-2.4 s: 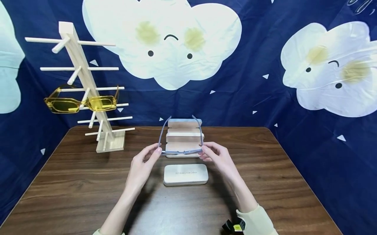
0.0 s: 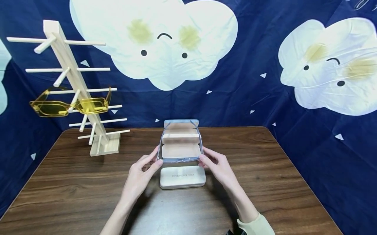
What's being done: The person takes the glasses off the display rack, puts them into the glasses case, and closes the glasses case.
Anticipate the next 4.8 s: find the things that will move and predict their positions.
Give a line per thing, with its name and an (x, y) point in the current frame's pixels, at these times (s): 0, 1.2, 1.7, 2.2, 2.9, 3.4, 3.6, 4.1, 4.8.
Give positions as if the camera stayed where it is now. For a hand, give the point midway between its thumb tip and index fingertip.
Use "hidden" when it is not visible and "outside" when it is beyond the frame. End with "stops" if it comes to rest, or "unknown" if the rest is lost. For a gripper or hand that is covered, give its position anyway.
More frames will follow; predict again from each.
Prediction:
left hand: (155, 154) (157, 156) (158, 158) (160, 160) (161, 161) (160, 162) (160, 161) (158, 161) (155, 161)

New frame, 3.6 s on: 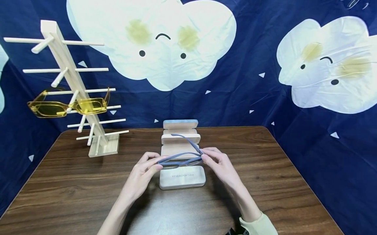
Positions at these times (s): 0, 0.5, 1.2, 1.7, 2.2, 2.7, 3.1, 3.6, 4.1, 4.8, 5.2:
blue-framed sunglasses: (181, 162) (181, 162) (180, 163) (181, 163) (182, 164) (183, 162) (183, 157) (183, 152) stops
left hand: (159, 162) (157, 161) (154, 161) (155, 162) (155, 163) (157, 161) (158, 155) (159, 151) stops
right hand: (195, 154) (195, 156) (194, 160) (194, 163) (194, 162) (195, 160) (194, 154) (194, 151) (192, 147) stops

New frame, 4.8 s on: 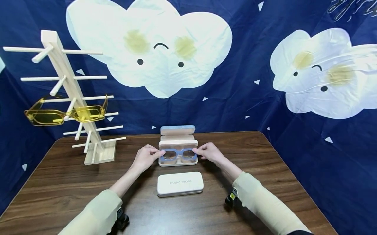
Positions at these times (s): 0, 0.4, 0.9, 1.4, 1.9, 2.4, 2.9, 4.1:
left hand: (157, 154) (158, 156) (158, 156) (158, 155) (157, 154) (154, 150) (155, 146) (158, 149)
right hand: (189, 153) (189, 154) (189, 155) (189, 154) (190, 153) (190, 149) (190, 144) (188, 147)

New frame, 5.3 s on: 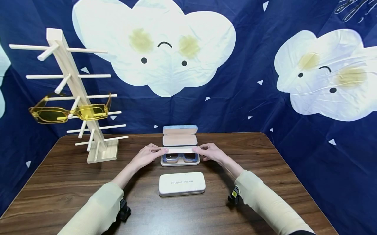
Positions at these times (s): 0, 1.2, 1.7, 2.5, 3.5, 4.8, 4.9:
white glasses case: (180, 155) (180, 156) (180, 157) (179, 163) (172, 173) stops
left hand: (159, 150) (160, 153) (160, 157) (159, 162) (143, 158) (87, 151) (81, 150)
right hand: (189, 151) (189, 153) (188, 157) (187, 163) (186, 145) (148, 125) (144, 124)

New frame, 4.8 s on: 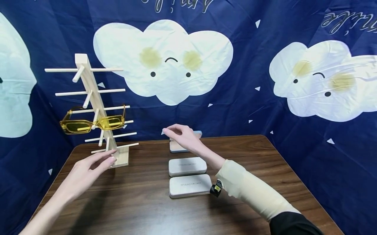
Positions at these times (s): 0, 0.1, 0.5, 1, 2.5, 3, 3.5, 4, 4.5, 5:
yellow sunglasses: (94, 124) (94, 124) (94, 124) (94, 124) (96, 127) (108, 134) (131, 142) (159, 149) (175, 157) (183, 164)
left hand: (108, 155) (103, 155) (81, 149) (59, 135) (56, 125) (68, 133) (96, 140) (128, 146) (146, 151) (155, 158)
right hand: (159, 131) (155, 130) (143, 125) (130, 120) (118, 119) (130, 124) (150, 131) (177, 139) (192, 148) (199, 155)

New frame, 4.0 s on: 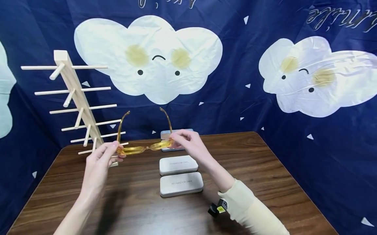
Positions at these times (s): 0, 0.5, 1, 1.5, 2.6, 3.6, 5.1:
yellow sunglasses: (147, 148) (164, 155) (173, 162) (180, 166) stops
left hand: (114, 145) (133, 150) (143, 157) (152, 162) (155, 163) (156, 164) (154, 167)
right hand: (165, 137) (181, 145) (189, 152) (195, 156) (194, 154) (192, 156) (190, 162)

